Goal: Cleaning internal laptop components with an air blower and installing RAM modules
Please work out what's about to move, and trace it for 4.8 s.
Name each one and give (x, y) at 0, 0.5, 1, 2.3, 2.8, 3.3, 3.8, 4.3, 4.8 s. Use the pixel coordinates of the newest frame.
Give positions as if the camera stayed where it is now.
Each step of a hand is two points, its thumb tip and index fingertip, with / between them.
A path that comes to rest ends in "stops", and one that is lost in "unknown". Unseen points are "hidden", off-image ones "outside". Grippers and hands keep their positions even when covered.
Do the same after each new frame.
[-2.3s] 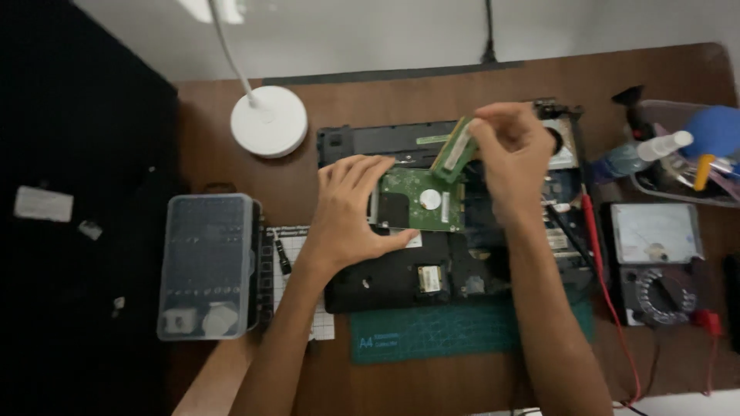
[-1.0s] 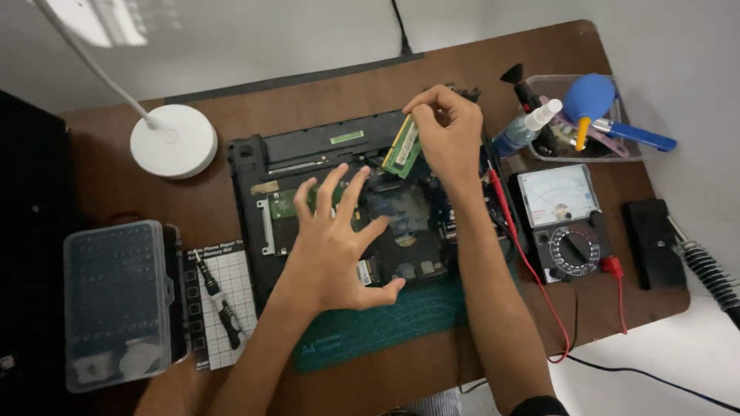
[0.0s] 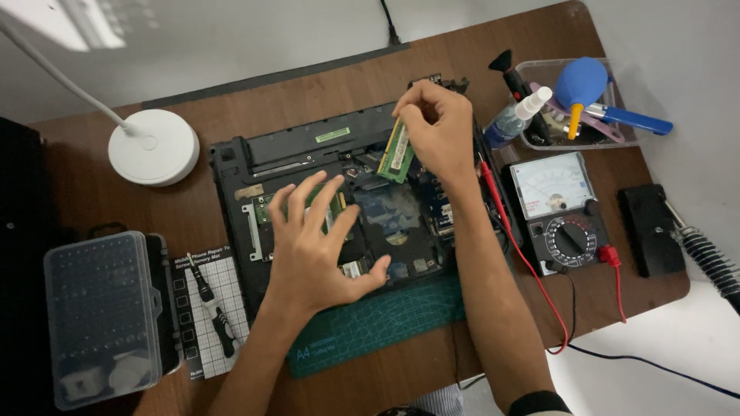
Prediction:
green RAM module: (398, 151) (393, 149) (396, 138) (408, 122) (422, 129) (429, 113) (439, 107) (441, 114) (447, 110)
left hand: (388, 255)/(357, 212) (398, 285)/(376, 223) (397, 276)/(368, 222) (390, 239)/(346, 167) (394, 244)/(349, 174) (461, 244)/(428, 170) (460, 215)/(411, 146) (389, 200)/(404, 168) (399, 211)/(442, 188)
right hand: (408, 107)/(398, 122) (404, 102)/(394, 119) (418, 96)/(405, 111) (437, 88)/(420, 93) (444, 92)/(428, 101) (456, 83)/(438, 85) (472, 76)/(455, 80) (465, 82)/(449, 87) (474, 77)/(456, 80)

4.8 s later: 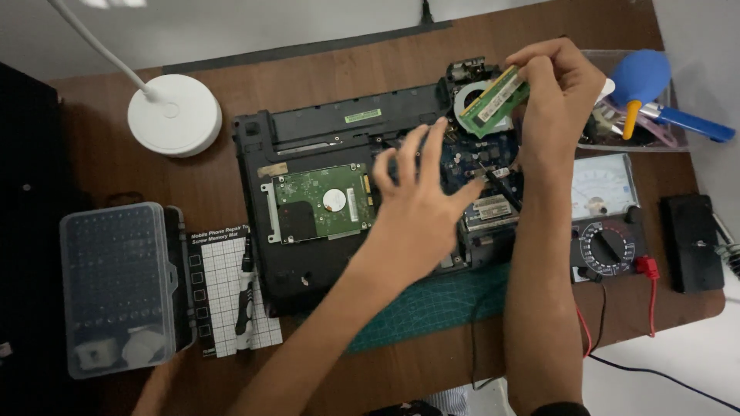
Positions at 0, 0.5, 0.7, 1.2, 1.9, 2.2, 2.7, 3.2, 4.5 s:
green RAM module: (494, 101) (489, 103) (484, 105) (469, 120) (454, 126) (448, 137) (420, 122) (424, 147) (461, 135)
left hand: (431, 206)/(479, 185) (452, 204)/(482, 177) (449, 201)/(475, 177) (395, 173)/(402, 158) (405, 168)/(395, 139) (429, 175)/(413, 128) (405, 150)/(407, 126) (410, 167)/(413, 158) (359, 112)/(370, 141)
right hand: (530, 66)/(509, 68) (524, 70)/(504, 71) (518, 70)/(498, 74) (495, 82)/(477, 88) (481, 90)/(464, 97) (471, 102)/(453, 109) (475, 79)/(459, 84) (467, 94)/(461, 116) (461, 96)/(467, 124)

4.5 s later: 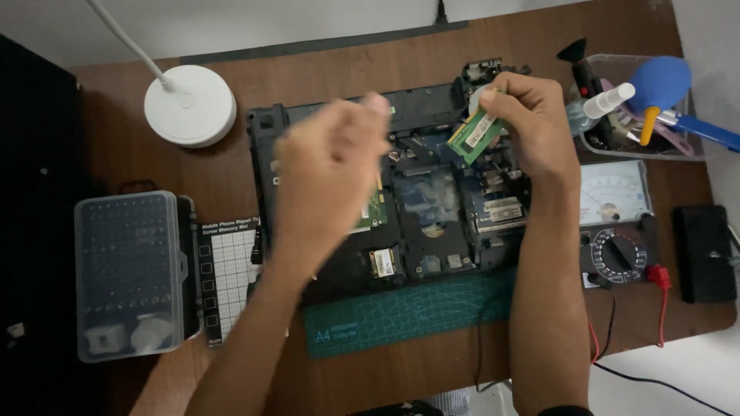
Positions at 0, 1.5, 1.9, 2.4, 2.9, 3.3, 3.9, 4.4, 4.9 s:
green RAM module: (476, 133) (531, 102) (527, 103) (522, 102) (501, 106) (488, 115) (480, 123) (460, 139) (480, 159)
black multimeter probe: (513, 185) (513, 185) (513, 185) (531, 194) hidden hidden hidden hidden (559, 213)
left hand: (379, 104)/(386, 135) (482, 194)/(444, 178) (516, 223)/(484, 174) (525, 242)/(517, 170) (526, 247)/(538, 172) (467, 167)/(460, 175) (473, 158)/(459, 125) (449, 159)/(443, 130) (466, 176)/(461, 145)
right hand: (478, 93)/(483, 122) (549, 62)/(560, 90) (542, 62)/(536, 89) (538, 62)/(557, 90) (519, 65)/(540, 100) (501, 74)/(527, 105) (479, 87)/(499, 118) (468, 114)/(462, 125) (488, 144)/(483, 145)

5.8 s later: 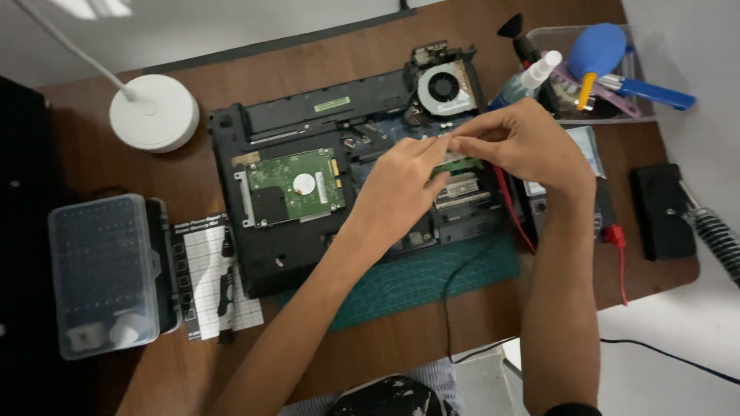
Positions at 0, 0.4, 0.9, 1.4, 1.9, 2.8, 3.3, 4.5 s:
green RAM module: (456, 161) (460, 158) (443, 150) (443, 150) (455, 158) (470, 173) (469, 163) (463, 181)
red multimeter probe: (502, 185) (502, 185) (502, 185) (499, 148) (500, 152) (530, 171) hidden hidden
black multimeter probe: (490, 185) (490, 185) (490, 185) (487, 160) (489, 150) (515, 139) hidden hidden
left hand: (445, 174)/(451, 135) (450, 174)/(455, 145) (435, 168)/(439, 141) (435, 167)/(437, 142) (447, 175)/(448, 153) (454, 184)/(460, 162) (470, 180)/(462, 148) (442, 174)/(439, 159)
right hand: (456, 148)/(447, 140) (475, 133)/(473, 123) (473, 149)/(488, 124) (459, 173)/(478, 136) (475, 162)/(485, 137) (509, 148)/(521, 127) (469, 156)/(485, 147) (450, 175)/(446, 164)

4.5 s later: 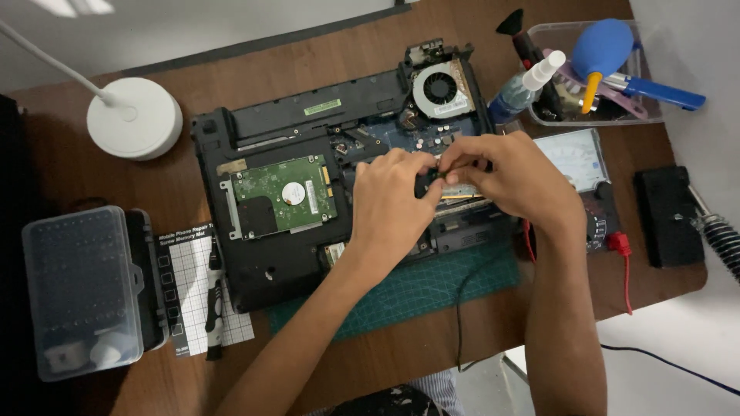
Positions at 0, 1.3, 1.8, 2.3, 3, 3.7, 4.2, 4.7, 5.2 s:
left hand: (438, 181)/(434, 165) (421, 184)/(430, 183) (425, 199)/(427, 201) (421, 192)/(434, 191) (418, 187)/(440, 163) (418, 191)/(427, 172) (422, 191)/(420, 188) (417, 187)/(418, 189) (414, 185)/(422, 173)
right hand: (446, 182)/(442, 171) (457, 181)/(454, 178) (464, 180)/(464, 177) (458, 182)/(459, 180) (461, 182)/(451, 185) (471, 170)/(459, 182) (460, 198)/(451, 181) (454, 201)/(443, 180) (446, 225)/(443, 191)

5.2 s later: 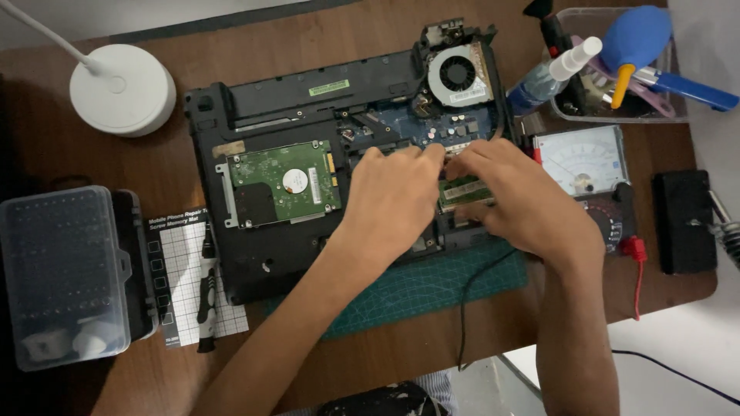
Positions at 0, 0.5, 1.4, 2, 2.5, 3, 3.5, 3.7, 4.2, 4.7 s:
left hand: (423, 177)/(432, 165) (424, 177)/(429, 165) (411, 185)/(429, 181) (411, 187)/(430, 178) (403, 190)/(429, 178) (401, 187)/(428, 175) (405, 186)/(430, 177) (411, 186)/(432, 171) (409, 189)/(429, 176) (403, 184)/(427, 180)
right hand: (456, 222)/(455, 186) (462, 213)/(453, 181) (478, 191)/(460, 169) (483, 187)/(464, 176) (480, 187)/(465, 183) (475, 213)/(465, 186) (461, 214)/(466, 184) (461, 198)/(444, 182) (461, 200)/(459, 202) (458, 206)/(443, 181)

